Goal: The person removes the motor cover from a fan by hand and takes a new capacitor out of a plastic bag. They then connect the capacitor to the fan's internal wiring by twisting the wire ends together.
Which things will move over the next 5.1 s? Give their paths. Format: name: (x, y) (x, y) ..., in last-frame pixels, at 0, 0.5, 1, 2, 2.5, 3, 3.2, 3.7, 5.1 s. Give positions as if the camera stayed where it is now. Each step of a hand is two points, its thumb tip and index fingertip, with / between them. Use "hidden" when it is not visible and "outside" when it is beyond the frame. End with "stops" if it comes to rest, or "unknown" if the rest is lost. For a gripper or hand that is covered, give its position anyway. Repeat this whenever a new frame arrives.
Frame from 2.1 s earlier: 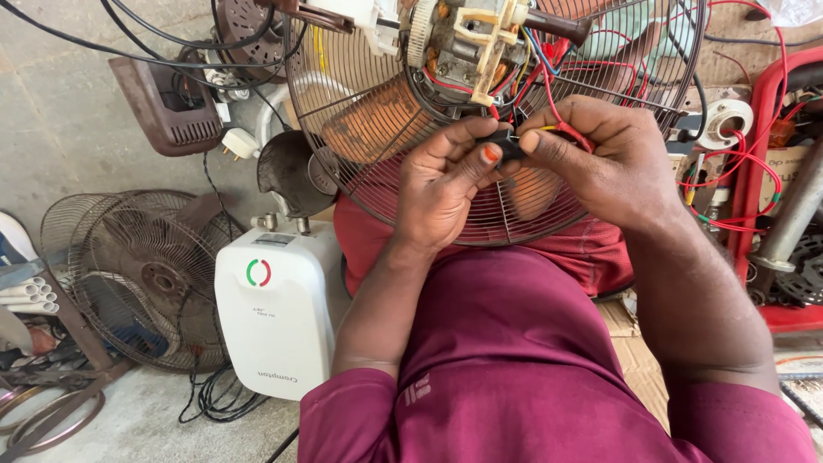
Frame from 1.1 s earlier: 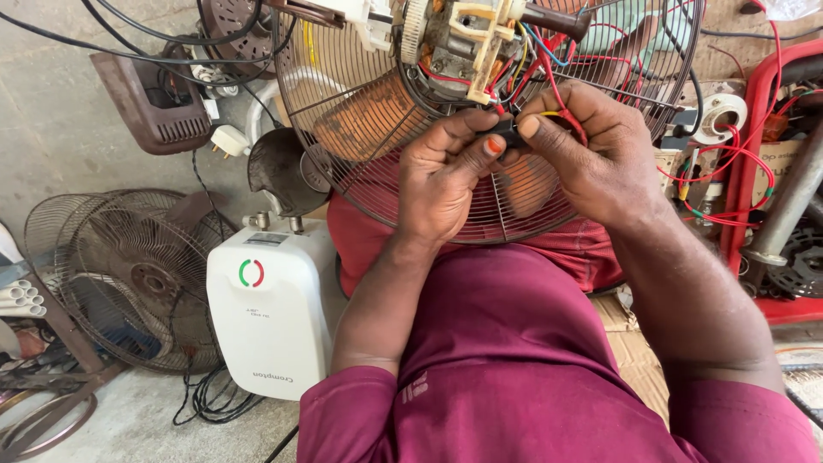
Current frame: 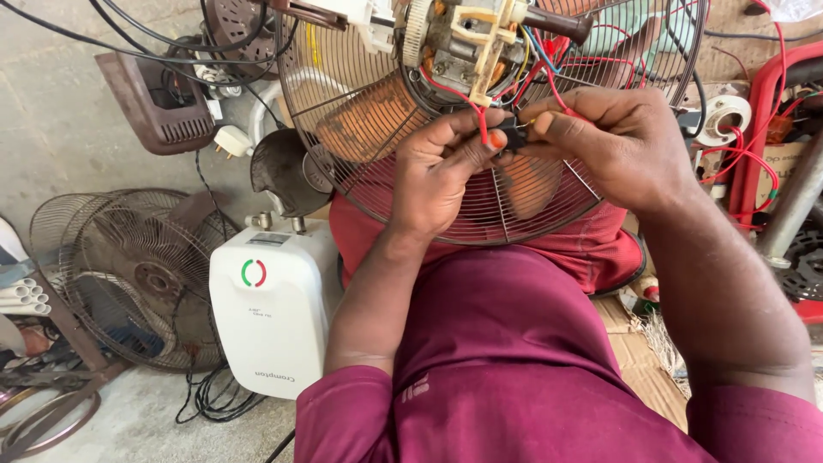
small black capacitor: (512, 134) (506, 151) (499, 152) (507, 147) (509, 142) (509, 135) (508, 134) (504, 136) (509, 149)
red wire with yellow end: (566, 112) (562, 122) (572, 117) (580, 123) (578, 124) (578, 118) (578, 120) (571, 117) (588, 128)
right hand: (549, 121)/(531, 116) (536, 134)/(530, 120) (544, 127)/(538, 110) (534, 133)/(552, 129) (533, 132)/(556, 136) (529, 127)/(556, 129) (530, 124)/(556, 119) (518, 132)/(534, 122) (540, 141)/(538, 123)

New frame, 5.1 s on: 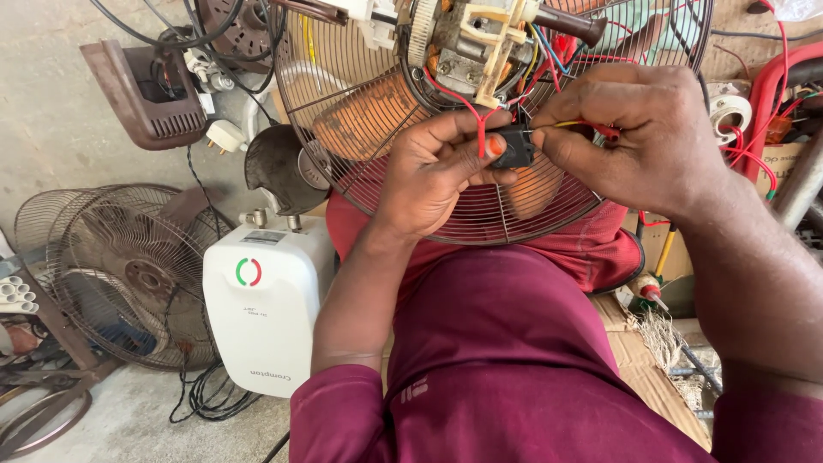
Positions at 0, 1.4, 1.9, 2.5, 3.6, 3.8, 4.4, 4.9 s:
small black capacitor: (513, 147) (513, 142) (515, 139) (513, 134) (515, 128) (513, 128) stops
red wire with yellow end: (597, 126) (590, 121) (589, 116) (585, 126) (596, 130) (595, 128) (582, 116) (579, 117)
right hand: (546, 138)/(545, 120) (546, 141)/(542, 124) (546, 136)/(541, 123) (537, 132)/(541, 120) (543, 119)/(545, 110) (546, 120)/(548, 106) (552, 126)/(556, 130) (541, 124)/(545, 128)

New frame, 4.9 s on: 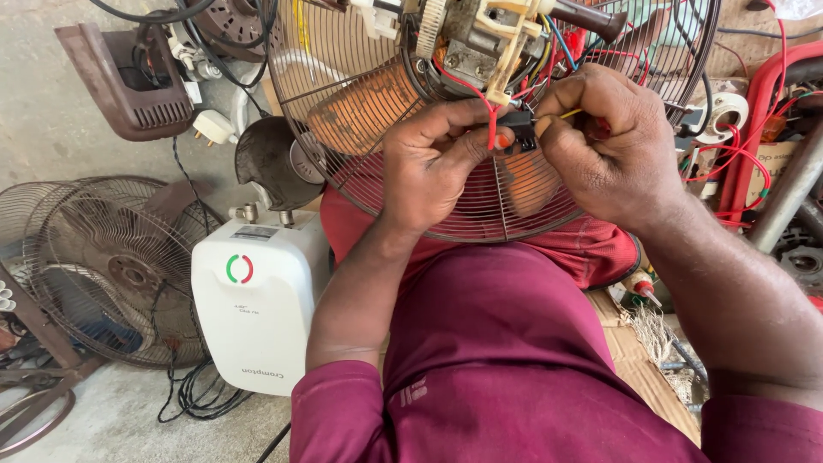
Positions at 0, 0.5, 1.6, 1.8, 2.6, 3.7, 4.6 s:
right hand: (551, 123)/(555, 127) (548, 120)/(554, 123) (555, 117)/(560, 96) (555, 108)/(597, 74) (552, 113)/(610, 90) (548, 109)/(594, 100) (553, 124)/(596, 99)

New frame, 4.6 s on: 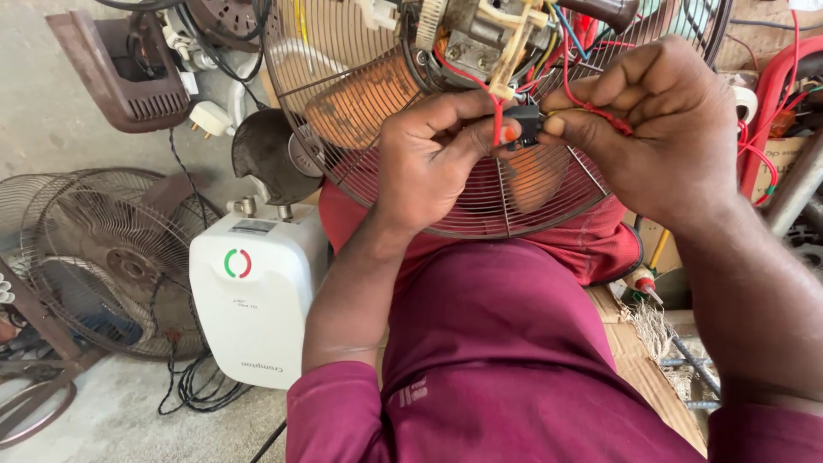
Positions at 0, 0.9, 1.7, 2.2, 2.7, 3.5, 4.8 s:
small black capacitor: (523, 123) hidden (511, 186) (486, 169) (489, 167) (505, 191) hidden
red wire with yellow end: (608, 118) (612, 90) (588, 113) (588, 102) (586, 106) (587, 113) (562, 123)
left hand: (505, 127)/(506, 107) (556, 148)/(552, 121) (526, 150)/(553, 162) (539, 148)/(530, 125) (529, 163)/(535, 153) (514, 153)/(527, 148) (546, 126)/(563, 127)
right hand: (558, 121)/(602, 96) (581, 102)/(589, 95) (572, 124)/(572, 108) (568, 112)/(578, 108) (571, 116)/(579, 99) (571, 122)/(577, 104) (579, 139)/(574, 109)

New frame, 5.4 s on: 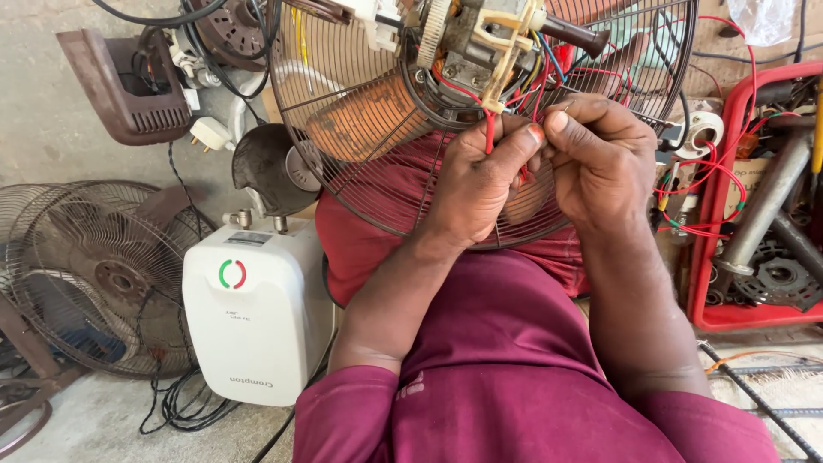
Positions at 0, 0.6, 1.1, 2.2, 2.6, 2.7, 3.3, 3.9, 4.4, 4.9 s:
small black capacitor: hidden hidden hidden hidden hidden (499, 154) (487, 171) (488, 159) (478, 156) (474, 153)
red wire with yellow end: (539, 129) (553, 133) (546, 125) (535, 131) (541, 133) (549, 137) (562, 137) (543, 105) (563, 108) (565, 113)
left hand: (530, 133)/(540, 141) (544, 137)/(554, 122) (543, 137)/(549, 127) (534, 136)/(541, 140) (541, 148)/(541, 136) (537, 158)/(535, 144) (490, 198)/(499, 141) (466, 173)/(483, 147) (452, 156)/(458, 129) (444, 151)/(465, 133)
right hand: (560, 118)/(561, 116) (603, 147)/(570, 138) (549, 158)/(557, 145) (556, 153)/(547, 152) (558, 158)/(552, 156) (562, 160)/(554, 155) (576, 154)/(570, 149) (536, 130)/(545, 106) (559, 131)/(562, 110) (550, 146)/(556, 128)

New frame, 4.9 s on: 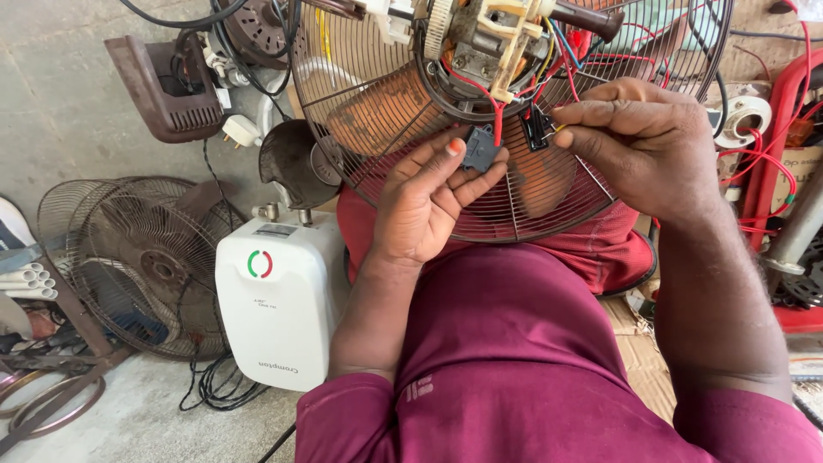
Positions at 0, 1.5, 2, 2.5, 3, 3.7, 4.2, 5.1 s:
small black capacitor: (481, 149) (480, 158) (480, 150) (481, 142) (505, 143) (506, 150) (504, 133) (505, 127)
red wire with yellow end: (574, 105) (556, 106) (611, 76) (562, 106) (554, 107) (551, 109) (547, 97) (538, 85)
left hand: (451, 148)/(472, 130) (518, 143)/(524, 135) (449, 123)/(455, 125) (458, 139)/(480, 110) (468, 124)/(494, 118) (484, 127)/(504, 127) (483, 134)/(493, 117) (483, 130)/(483, 113)
right hand: (559, 141)/(564, 121) (538, 141)/(543, 124) (571, 122)/(576, 109) (555, 139)/(553, 124) (535, 150)/(540, 135) (536, 147)/(537, 128) (527, 142)/(528, 125) (519, 131)/(522, 118)

